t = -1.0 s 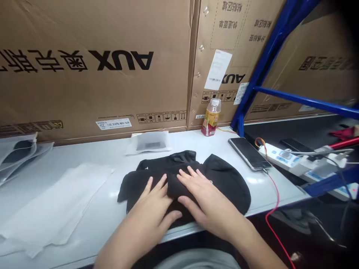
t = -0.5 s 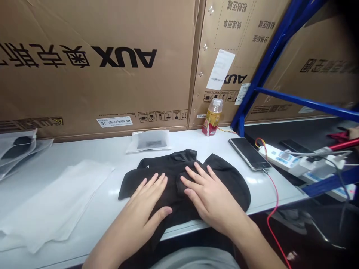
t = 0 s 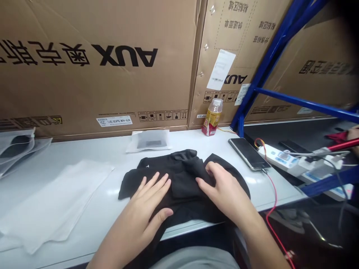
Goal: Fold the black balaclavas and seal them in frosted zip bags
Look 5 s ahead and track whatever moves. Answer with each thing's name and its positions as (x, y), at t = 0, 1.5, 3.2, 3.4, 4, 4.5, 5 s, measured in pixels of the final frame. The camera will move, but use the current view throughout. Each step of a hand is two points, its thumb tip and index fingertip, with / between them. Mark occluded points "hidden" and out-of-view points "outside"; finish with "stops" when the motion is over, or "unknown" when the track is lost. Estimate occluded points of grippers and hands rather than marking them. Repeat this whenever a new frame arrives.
black balaclava: (175, 187) (181, 177) (175, 205) (173, 207) (185, 189) (197, 183) (180, 192)
frosted zip bag: (62, 205) (62, 205) (144, 207) (144, 203) (149, 197) (157, 197) (152, 196)
left hand: (167, 211)/(172, 182) (186, 182)/(182, 166) (143, 197)/(139, 187) unknown
right hand: (203, 177)/(210, 179) (186, 186)/(179, 167) (173, 194)/(166, 196) (175, 195)/(168, 191) (187, 176)/(196, 169) (202, 167)/(212, 143) (189, 187)/(193, 160)

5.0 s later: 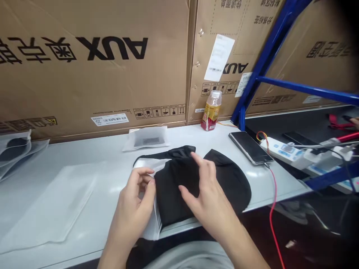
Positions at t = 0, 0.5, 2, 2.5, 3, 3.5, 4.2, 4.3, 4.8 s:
black balaclava: (176, 191) (167, 198) (159, 201) (158, 201) (164, 204) (168, 197) (157, 191) (156, 194) (149, 207)
frosted zip bag: (149, 194) (150, 193) (145, 199) (146, 199) (144, 197) (142, 195) (137, 185) (138, 185) (141, 197)
left hand: (153, 180)/(153, 175) (159, 183)/(163, 176) (154, 205)/(153, 173) (157, 202)/(155, 171) (146, 208)/(147, 178) (141, 238)/(151, 198) (133, 216)/(147, 201) (133, 218)/(147, 205) (143, 201)/(146, 173)
right hand: (186, 185)/(189, 157) (170, 208)/(160, 181) (155, 225)/(149, 191) (153, 218)/(148, 209) (184, 225)/(156, 194) (192, 197)/(161, 186) (161, 196)/(151, 181) (161, 200)/(149, 182) (152, 223)/(137, 204)

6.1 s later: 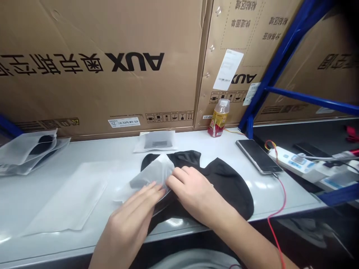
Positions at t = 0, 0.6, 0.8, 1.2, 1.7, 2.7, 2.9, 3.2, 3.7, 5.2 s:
frosted zip bag: (151, 183) (155, 184) (155, 184) (157, 182) (155, 184) (165, 182) (161, 190) (158, 192) (164, 192) (165, 189)
left hand: (151, 208)/(165, 193) (156, 203)/(169, 187) (155, 200)/(168, 187) (155, 200)/(163, 182) (165, 209)/(170, 186) (179, 185)/(183, 183) (190, 170)/(190, 164) (187, 166)/(186, 159) (188, 154)/(185, 158) (185, 146)/(182, 140)
right hand: (179, 184)/(174, 191) (191, 189)/(180, 190) (187, 185)/(177, 187) (186, 178)/(181, 181) (184, 186)/(178, 185) (190, 176)/(195, 181) (190, 176)/(194, 181) (181, 178)/(185, 166) (189, 155)/(188, 163) (173, 186)/(177, 171)

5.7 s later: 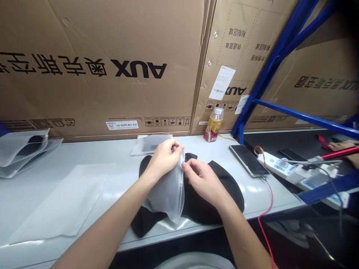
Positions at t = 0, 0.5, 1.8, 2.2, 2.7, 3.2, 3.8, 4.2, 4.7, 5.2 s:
black balaclava: hidden hidden hidden hidden (182, 168) (160, 145) hidden hidden hidden hidden
black balaclava: (194, 198) (194, 198) (194, 198) (194, 198) (194, 198) (194, 198) (194, 189) (191, 193) (188, 193) (189, 195)
frosted zip bag: (167, 191) (158, 178) (179, 199) (183, 200) (186, 172) (160, 139) stops
right hand: (183, 164)/(188, 175) (170, 197)/(183, 212) (183, 189)/(177, 175) (184, 186)/(178, 172) (206, 178)/(199, 168) (202, 187)/(197, 170) (220, 166)/(218, 163) (216, 197)/(220, 202) (201, 160)/(201, 163) (200, 173)/(194, 174)

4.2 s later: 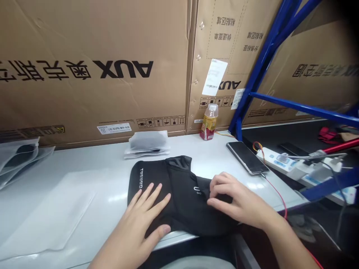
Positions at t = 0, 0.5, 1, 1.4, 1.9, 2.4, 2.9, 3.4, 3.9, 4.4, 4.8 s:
black balaclava: (182, 198) (178, 199) (179, 200) (181, 200) (176, 195) (179, 198) (184, 196) (173, 195) (174, 196) (176, 196) (171, 193)
left hand: (164, 224)/(171, 195) (143, 173)/(148, 167) (135, 177)/(140, 180) (133, 254)/(150, 224) (132, 192)/(131, 189) (173, 205)/(176, 182) (194, 201)/(190, 180) (198, 200)/(203, 184) (177, 202)/(179, 176) (174, 200)/(181, 178) (186, 207)/(194, 184)
right hand: (209, 200)/(214, 206) (194, 161)/(194, 164) (193, 175)/(188, 176) (229, 242)/(211, 209) (213, 184)/(211, 180) (189, 196)/(178, 181) (213, 193)/(218, 183) (197, 186)/(198, 170) (189, 199)/(180, 190) (204, 189)/(201, 174) (201, 184)/(206, 188)

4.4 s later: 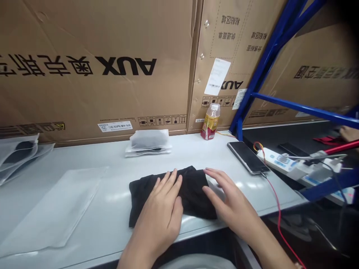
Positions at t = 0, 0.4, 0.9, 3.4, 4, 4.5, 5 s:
black balaclava: (179, 194) (174, 191) (171, 190) (173, 200) (179, 199) (186, 229) (178, 208)
frosted zip bag: (54, 209) (54, 209) (54, 209) (123, 211) (138, 207) (138, 198) (143, 217)
left hand: (176, 198)/(184, 176) (188, 205)/(196, 182) (143, 188)/(149, 185) (141, 213)/(123, 231) (129, 182)/(124, 203) (139, 186)/(130, 203) (152, 187)/(150, 204)
right hand: (207, 188)/(204, 173) (203, 183)/(209, 186) (170, 218)/(161, 201) (171, 207)/(159, 196) (165, 227)/(156, 208) (201, 241)/(182, 218) (199, 225)/(175, 194)

